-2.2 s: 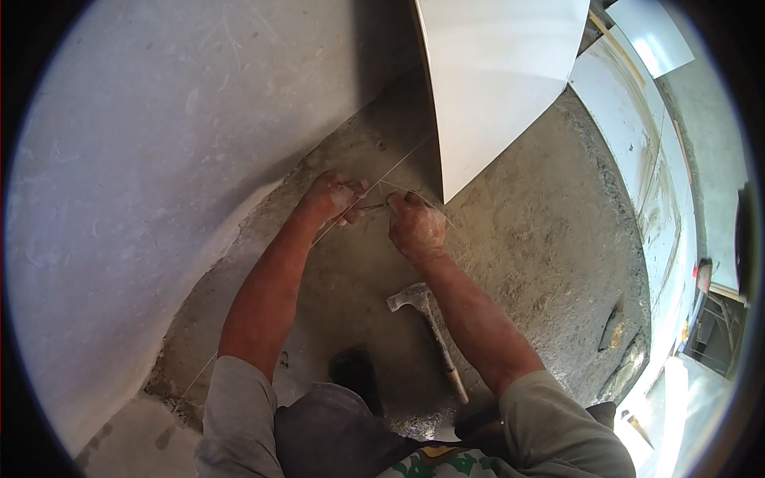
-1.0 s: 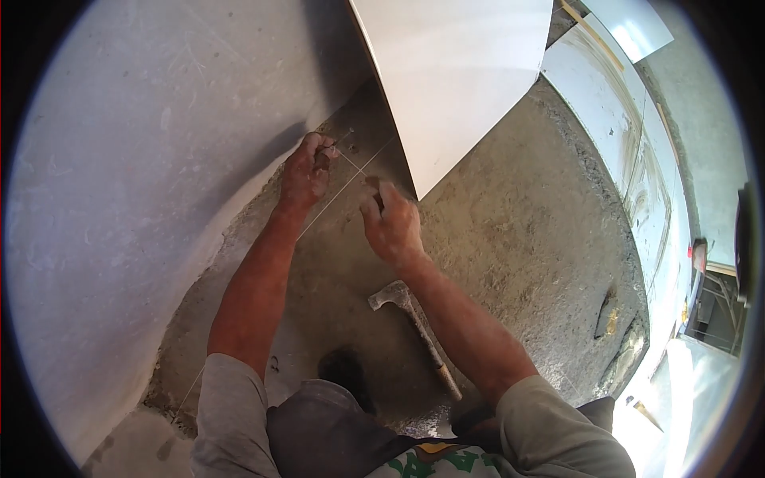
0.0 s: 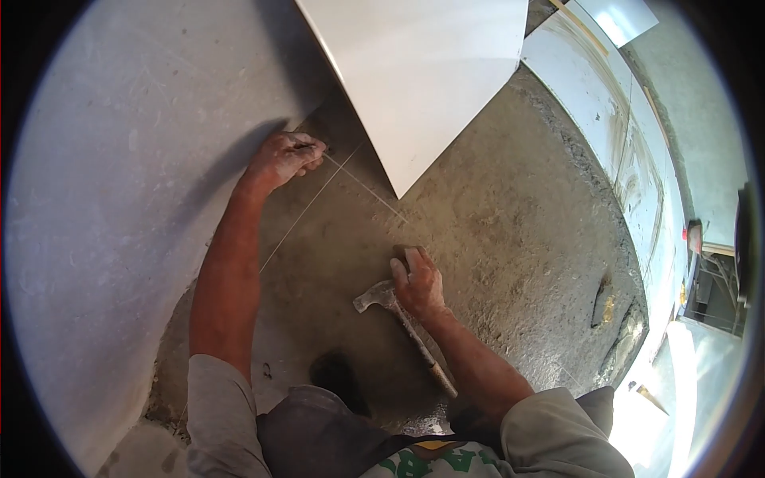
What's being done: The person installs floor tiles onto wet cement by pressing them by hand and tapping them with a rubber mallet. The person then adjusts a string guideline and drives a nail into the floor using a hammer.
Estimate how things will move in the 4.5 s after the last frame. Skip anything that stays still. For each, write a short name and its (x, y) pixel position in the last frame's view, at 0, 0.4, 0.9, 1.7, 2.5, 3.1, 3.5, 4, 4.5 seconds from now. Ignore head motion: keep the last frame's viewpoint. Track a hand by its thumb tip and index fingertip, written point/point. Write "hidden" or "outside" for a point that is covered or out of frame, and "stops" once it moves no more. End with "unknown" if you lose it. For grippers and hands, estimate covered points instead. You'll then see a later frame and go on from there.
thin white guide string: (365, 186) (365, 188) (364, 163) (367, 170) (365, 167) (360, 161) stops
small metal nail: (305, 146) (306, 144) (309, 121) stops
left hand: (319, 150)/(321, 151) (317, 152)/(319, 146) (323, 127)/(318, 138) (323, 128)/(320, 134) (323, 126)/(320, 130) (323, 124)/(315, 124) (322, 124)/(311, 130) stops
right hand: (395, 265)/(399, 251) (401, 297)/(406, 273) unknown

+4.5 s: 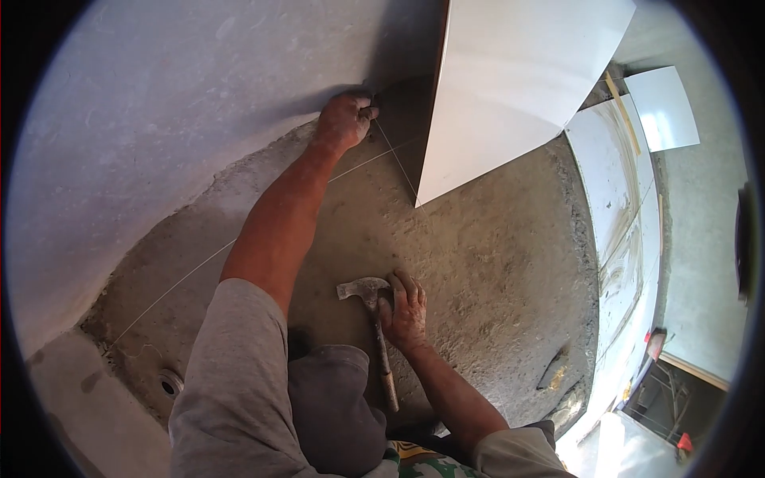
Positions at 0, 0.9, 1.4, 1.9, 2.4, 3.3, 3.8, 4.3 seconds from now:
claw hammer with wooden handle: (380, 338) (380, 338) (393, 337) (396, 300) (401, 182) (401, 158) (404, 174) (402, 182)
thin white guide string: (396, 157) (398, 158) (398, 158) (397, 157) (393, 148) (391, 149) (392, 149) (384, 141)
left hand: (376, 111)/(367, 113) (377, 108)/(369, 109) (375, 108)/(368, 109) (371, 109)/(369, 103) (369, 110)/(370, 107) (367, 113)/(372, 112) (365, 113)/(370, 105) (360, 114)/(367, 105)
right hand: (384, 302)/(394, 276) (378, 343)/(397, 329) (387, 352)/(402, 345) (385, 328)/(397, 326) (385, 189)/(398, 203) (394, 148)/(402, 172) (399, 166)/(407, 186) (399, 180)/(407, 195)

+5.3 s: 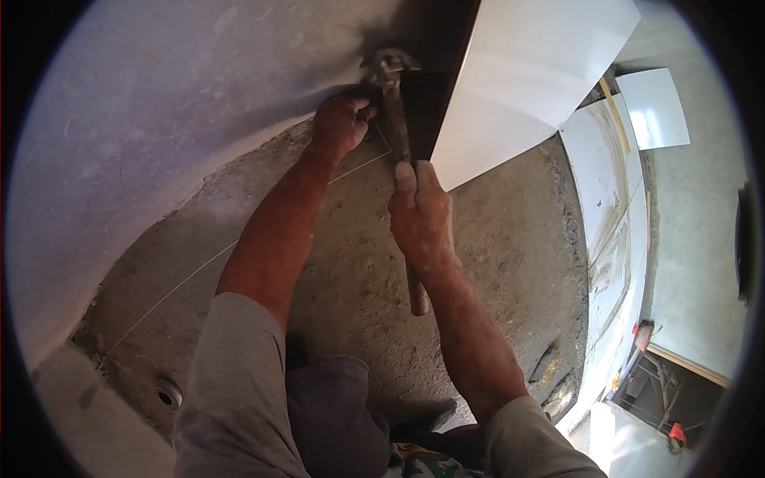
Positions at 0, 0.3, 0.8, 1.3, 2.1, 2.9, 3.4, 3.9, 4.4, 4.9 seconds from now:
claw hammer with wooden handle: (404, 172) (406, 176) (402, 192) (374, 232) (403, 183) (409, 166) (404, 179) (405, 180) (404, 190) (381, 313)
thin white guide string: (386, 143) (385, 142) (388, 151) (392, 160) (378, 137) (383, 140) (380, 138) (384, 146) (388, 154) (393, 162)
right hand: (401, 167)/(408, 183) (402, 162)/(412, 175) (397, 189)/(406, 203) (372, 243)/(383, 246) (402, 165)/(410, 180) (401, 165)/(409, 182) (402, 163)/(412, 180) (397, 160)/(410, 178) (394, 175)/(408, 192) (383, 325)/(391, 326)

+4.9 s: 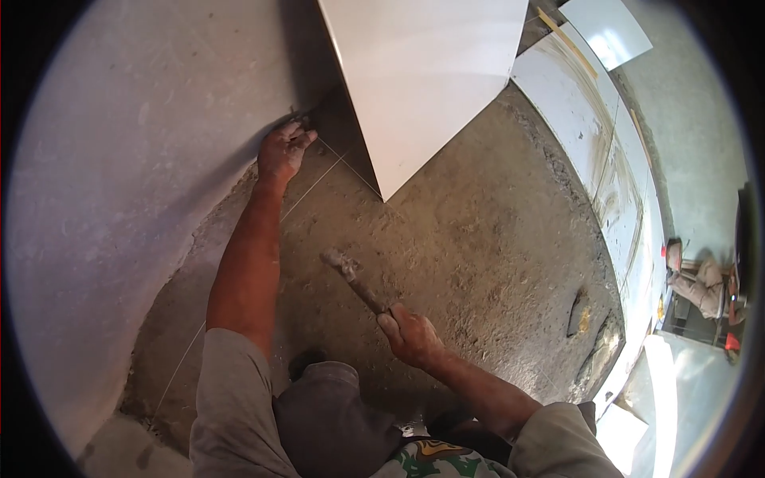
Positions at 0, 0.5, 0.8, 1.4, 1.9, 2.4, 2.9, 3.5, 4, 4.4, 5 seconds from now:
claw hammer with wooden handle: (378, 308) (381, 308) (382, 308) (358, 236) (325, 176) (326, 166) (341, 166) (370, 281) (403, 352) (410, 352) (409, 339)
thin white guide string: (349, 165) (349, 166) (346, 166) (350, 166) (337, 155) (341, 163) (328, 155) (338, 163) (332, 155) stops
left hand: (314, 133)/(304, 125) (313, 130)/(304, 125) (305, 128)/(301, 125) (298, 126)/(303, 122) (307, 134)/(304, 129) (308, 127)/(300, 127) (306, 123)/(297, 126) (302, 131)/(298, 131) (294, 140)/(282, 132) (298, 127)/(290, 122) (301, 125)/(300, 131)
right hand: (381, 318)/(393, 318) (382, 318)/(394, 318) (383, 317)/(395, 319) (353, 244)/(370, 247) (317, 181)/(339, 187) (324, 176)/(340, 186) (334, 174)/(347, 184) (362, 291)/(375, 289) (404, 362)/(414, 356) (410, 362)/(419, 357) (410, 349)/(418, 345)

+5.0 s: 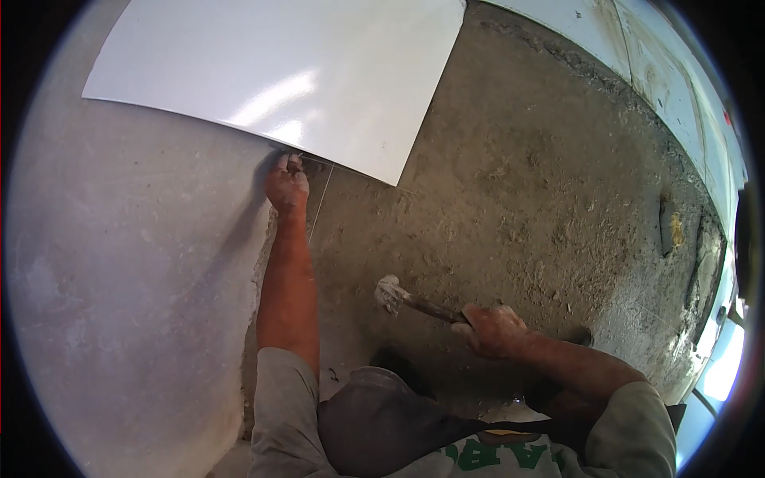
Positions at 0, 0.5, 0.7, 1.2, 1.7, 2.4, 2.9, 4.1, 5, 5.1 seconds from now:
left hand: (291, 156)/(295, 160) (298, 163)/(293, 163) (291, 163)/(292, 166) (316, 159)/(317, 162) (311, 162)/(311, 165) (282, 153)/(291, 161) (281, 141)/(297, 155) stops

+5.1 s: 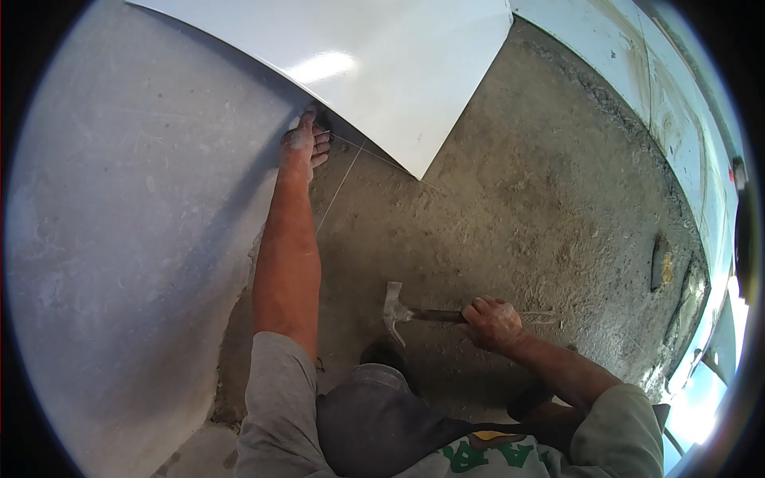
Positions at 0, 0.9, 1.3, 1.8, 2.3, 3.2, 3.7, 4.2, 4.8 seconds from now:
claw hammer with wooden handle: (464, 317) (410, 282) stops
thin white guide string: (368, 151) (392, 165) hidden hidden hidden hidden hidden (394, 166) (396, 167)
left hand: (315, 110)/(320, 130) (308, 115)/(325, 121) (314, 113)/(331, 119) (314, 116)/(330, 122) (308, 116)/(324, 119) (306, 114)/(318, 123) (310, 117)/(310, 132) (312, 117)/(308, 134) (311, 116)/(304, 137)
right hand: (464, 328)/(471, 316) (308, 133)/(318, 120) (309, 140)/(319, 134) (309, 137)/(317, 127) (312, 132)/(321, 124) (319, 132)/(324, 114) (321, 127)/(323, 119) (324, 137)/(325, 125) (323, 141)/(328, 130)

